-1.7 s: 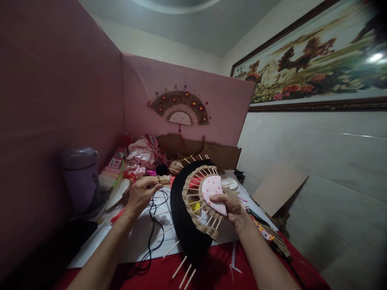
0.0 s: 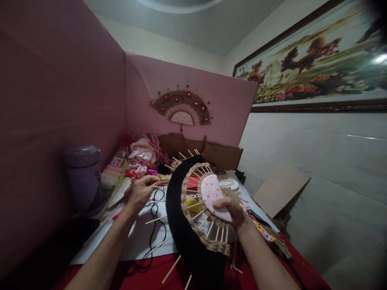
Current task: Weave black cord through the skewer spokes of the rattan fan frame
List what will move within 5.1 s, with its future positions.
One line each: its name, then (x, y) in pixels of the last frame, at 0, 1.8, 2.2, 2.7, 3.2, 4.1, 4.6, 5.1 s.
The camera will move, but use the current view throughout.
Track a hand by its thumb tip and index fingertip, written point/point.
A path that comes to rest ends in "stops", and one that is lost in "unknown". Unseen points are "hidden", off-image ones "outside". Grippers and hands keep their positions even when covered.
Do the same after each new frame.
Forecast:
woven fan frame with skewer spokes: (194, 205) (203, 177) (219, 170) (237, 173) (244, 174) (219, 174) (200, 179) (179, 186)
black cord: (155, 225) (160, 236) (164, 202) (159, 230) (151, 202) (148, 204) (148, 204) (173, 205)
left hand: (164, 182)/(162, 182) (186, 205)/(184, 209) (192, 215)/(195, 221) (177, 190)/(173, 198) (157, 142)/(152, 149) (198, 179)/(197, 178) (188, 180)/(190, 178) (164, 187)/(168, 184)
right hand: (215, 206)/(203, 199) (214, 187)/(210, 183) (220, 182)/(221, 178) (227, 179)/(228, 177) (230, 179)/(230, 178) (212, 189)/(211, 188) (197, 197)/(194, 202) (201, 200)/(201, 206)

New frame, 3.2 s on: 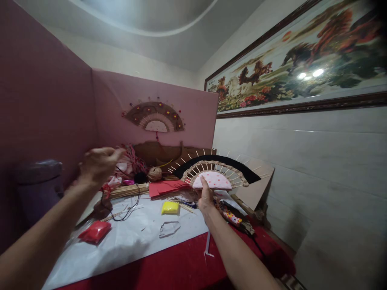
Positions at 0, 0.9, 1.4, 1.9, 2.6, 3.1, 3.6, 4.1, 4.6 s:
woven fan frame with skewer spokes: (212, 171) (189, 173) (172, 179) (152, 190) (155, 196) (145, 192) (141, 190) (136, 188) (137, 190)
black cord: (124, 211) (120, 214) (120, 214) (145, 209) (181, 201) (177, 185) (176, 191) (174, 195) (170, 199)
left hand: (125, 150)/(121, 158) (171, 180)/(170, 180) (160, 183)/(162, 180) (137, 194)/(141, 190) (138, 196)/(141, 193) (132, 193)/(134, 188) (129, 191)/(131, 188) (124, 190)/(125, 186) (125, 191)/(126, 186)
right hand: (201, 177)/(202, 176) (182, 187)/(183, 186) (171, 198)/(168, 203) (177, 201)/(177, 207) (182, 187)/(184, 194) (181, 188)/(180, 193) (179, 193)/(177, 196) (177, 196)/(176, 198) (171, 202)/(171, 203)

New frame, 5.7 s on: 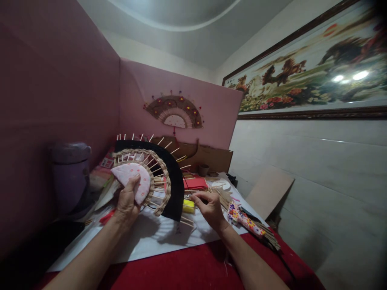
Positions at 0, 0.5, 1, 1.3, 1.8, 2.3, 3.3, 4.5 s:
woven fan frame with skewer spokes: (150, 174) (148, 170) (144, 169) (145, 170) (143, 167) (138, 165) (148, 170) (152, 172)
black cord: (190, 193) (189, 200) (189, 192) (188, 191) (172, 201) (178, 199) (175, 201) (179, 212)

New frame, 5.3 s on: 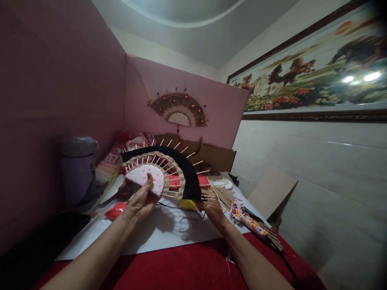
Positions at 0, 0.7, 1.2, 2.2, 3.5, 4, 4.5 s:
woven fan frame with skewer spokes: (161, 172) (158, 168) (151, 168) (157, 170) (166, 180) (168, 183) (172, 191)
black cord: (181, 209) (179, 209) (177, 208) (183, 206) (199, 206) (200, 202) (201, 202)
left hand: (153, 176)/(152, 170) (148, 175)/(147, 169) (147, 175)/(146, 171) (150, 173)/(150, 170) (156, 178)/(159, 175) (158, 178)/(161, 177) (162, 183)/(166, 182)
right hand: (192, 197)/(198, 204) (190, 198)/(192, 207) (196, 195)/(193, 196) (201, 187)/(199, 192) (199, 188)/(201, 194) (205, 185)/(204, 190) (208, 183)/(210, 189)

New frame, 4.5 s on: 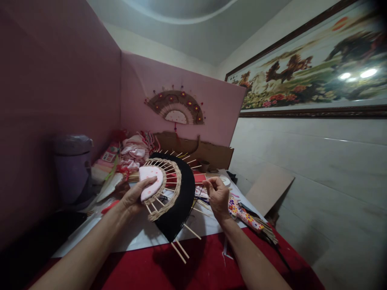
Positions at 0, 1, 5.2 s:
woven fan frame with skewer spokes: (168, 188) (167, 188) (170, 219)
black cord: (197, 199) (199, 186) hidden
right hand: (204, 180)/(206, 185) (202, 182)/(203, 187) (193, 196)/(186, 203)

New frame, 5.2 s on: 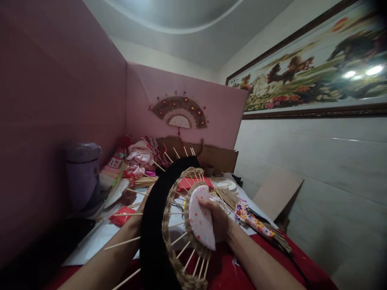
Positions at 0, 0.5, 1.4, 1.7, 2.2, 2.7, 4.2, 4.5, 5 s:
woven fan frame with skewer spokes: (178, 226) (187, 217) (191, 215) (192, 213) (195, 204) (196, 203) hidden (197, 201) (199, 201)
black cord: hidden hidden (158, 201) (154, 202) (155, 207) (151, 203) hidden hidden (150, 210)
right hand: (200, 202)/(193, 208) (207, 194)/(199, 197) (210, 191)/(206, 196) (211, 189)/(207, 193) (215, 184)/(213, 188) (217, 184)/(214, 189) unknown

